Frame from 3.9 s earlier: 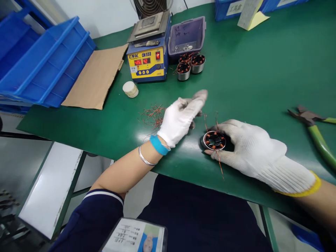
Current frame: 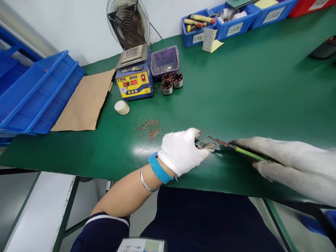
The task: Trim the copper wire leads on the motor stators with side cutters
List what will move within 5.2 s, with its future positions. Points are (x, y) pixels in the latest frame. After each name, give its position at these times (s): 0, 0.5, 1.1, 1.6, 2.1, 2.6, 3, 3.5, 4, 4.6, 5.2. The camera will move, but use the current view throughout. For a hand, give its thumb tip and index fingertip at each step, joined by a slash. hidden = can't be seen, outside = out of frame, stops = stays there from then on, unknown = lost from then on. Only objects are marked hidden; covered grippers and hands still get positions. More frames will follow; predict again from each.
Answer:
copper-wound motor stator: (198, 143) (197, 144) (196, 143) (194, 148) (192, 147) (190, 134) (190, 146) (191, 147) (189, 148) (193, 146) hidden
green-handled side cutters: (237, 149) (231, 146) (229, 146) (242, 130) (250, 109) (231, 145) (230, 140) (226, 136) (228, 139) (229, 143) (229, 143)
left hand: (211, 144)/(198, 135) (208, 141)/(197, 137) (207, 142)/(195, 140) (208, 150)/(195, 127) (197, 149)/(196, 140) (198, 138)/(202, 131) (199, 134)/(201, 122) (202, 136)/(201, 115) (195, 121)/(189, 107) (187, 111)/(176, 105) (194, 116)/(186, 105)
right hand: (253, 159)/(236, 143) (240, 155)/(228, 141) (229, 152)/(218, 145) (243, 137)/(227, 131) (243, 118)/(235, 109) (240, 155)/(213, 150) (237, 150)/(210, 138) (231, 147)/(208, 137) unknown

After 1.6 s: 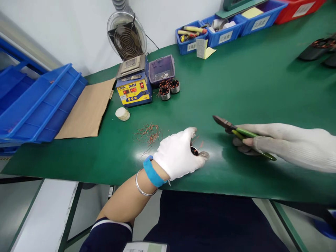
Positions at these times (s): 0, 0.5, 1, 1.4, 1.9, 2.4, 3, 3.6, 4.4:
copper-wound motor stator: (194, 150) (192, 150) (189, 137) (190, 149) (191, 150) (189, 150) (192, 149) hidden hidden
green-handled side cutters: (239, 132) (245, 111) (227, 147) (227, 141) (222, 138) (233, 132) (249, 123) stops
left hand: (207, 152)/(193, 130) (197, 151)/(195, 143) (197, 141)/(200, 134) (197, 137)/(200, 125) (200, 139)/(199, 118) (193, 124)/(186, 111) (184, 115)/(174, 109) (191, 119)/(183, 110) (210, 129)/(203, 113)
right hand: (239, 138)/(226, 133) (239, 120)/(231, 112) (237, 156)/(212, 152) (234, 151)/(209, 140) (228, 148)/(207, 139) unknown

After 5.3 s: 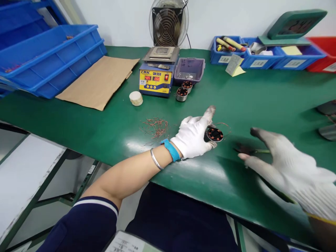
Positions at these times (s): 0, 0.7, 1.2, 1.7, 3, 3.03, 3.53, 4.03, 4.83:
copper-wound motor stator: (214, 135) (210, 144) (211, 143) (205, 147) (200, 150) (200, 150) (199, 153) (196, 151) (205, 148)
left hand: (214, 143)/(213, 107) (204, 150)/(218, 124) (224, 150)/(209, 118) (208, 156)/(207, 121) (198, 153)/(201, 148) (198, 152)/(201, 148) (207, 145)/(202, 150) (199, 169)/(194, 149) (209, 158)/(208, 138)

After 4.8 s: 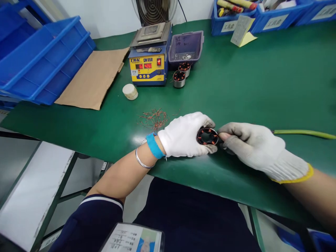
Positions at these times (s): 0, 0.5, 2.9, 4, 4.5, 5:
copper-wound motor stator: (207, 137) (229, 134) (210, 137) (206, 141) (208, 143) (206, 141)
left hand: (214, 147)/(211, 125) (240, 162)/(226, 139) (226, 139)/(205, 102) (221, 151)/(203, 134) (213, 154)/(210, 141) (210, 152)/(211, 137)
right hand: (218, 134)/(220, 141) (238, 125)/(237, 136) (233, 124)/(232, 108) (227, 131)/(228, 126) (218, 132)/(221, 133) (234, 145)/(233, 140)

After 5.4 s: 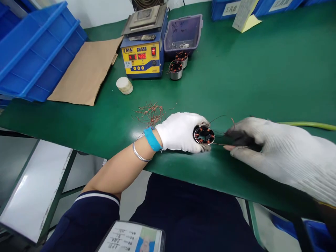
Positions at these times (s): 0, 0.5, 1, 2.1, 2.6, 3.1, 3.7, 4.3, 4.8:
copper-wound motor stator: (204, 135) (210, 132) (221, 136) (214, 139) (217, 125) (206, 130) (205, 130) (207, 132) (216, 132)
left hand: (205, 147)/(208, 129) (217, 144)/(212, 122) (225, 161)/(219, 150) (211, 147)/(215, 131) (212, 134)/(218, 125) (205, 138)/(207, 130) (207, 138)/(205, 134) (209, 140)/(206, 136) (224, 133)/(217, 131)
right hand: (227, 144)/(223, 137) (225, 134)/(225, 137) (230, 135)/(231, 139) (233, 136)/(233, 137) (226, 130)/(229, 133) (221, 140)/(218, 134) (207, 140)/(209, 116) (223, 135)/(223, 137) (234, 134)/(235, 137)

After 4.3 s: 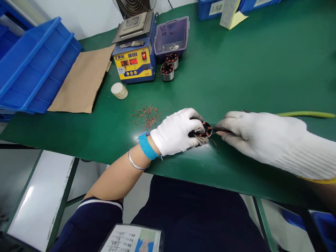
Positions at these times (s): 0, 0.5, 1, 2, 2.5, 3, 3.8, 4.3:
copper-wound motor stator: (203, 130) (211, 130) (214, 136) (204, 137) (201, 134) (204, 130) (203, 137) (202, 139)
left hand: (205, 138)/(202, 133) (217, 130)/(211, 128) (217, 112)/(205, 130) (215, 149)/(206, 127) (213, 144)/(199, 123) (216, 136)/(195, 125) (213, 141)/(193, 131) (213, 143)/(194, 134)
right hand: (218, 132)/(220, 134) (227, 130)/(230, 133) (226, 130)/(237, 137) (224, 124)/(220, 118) unknown

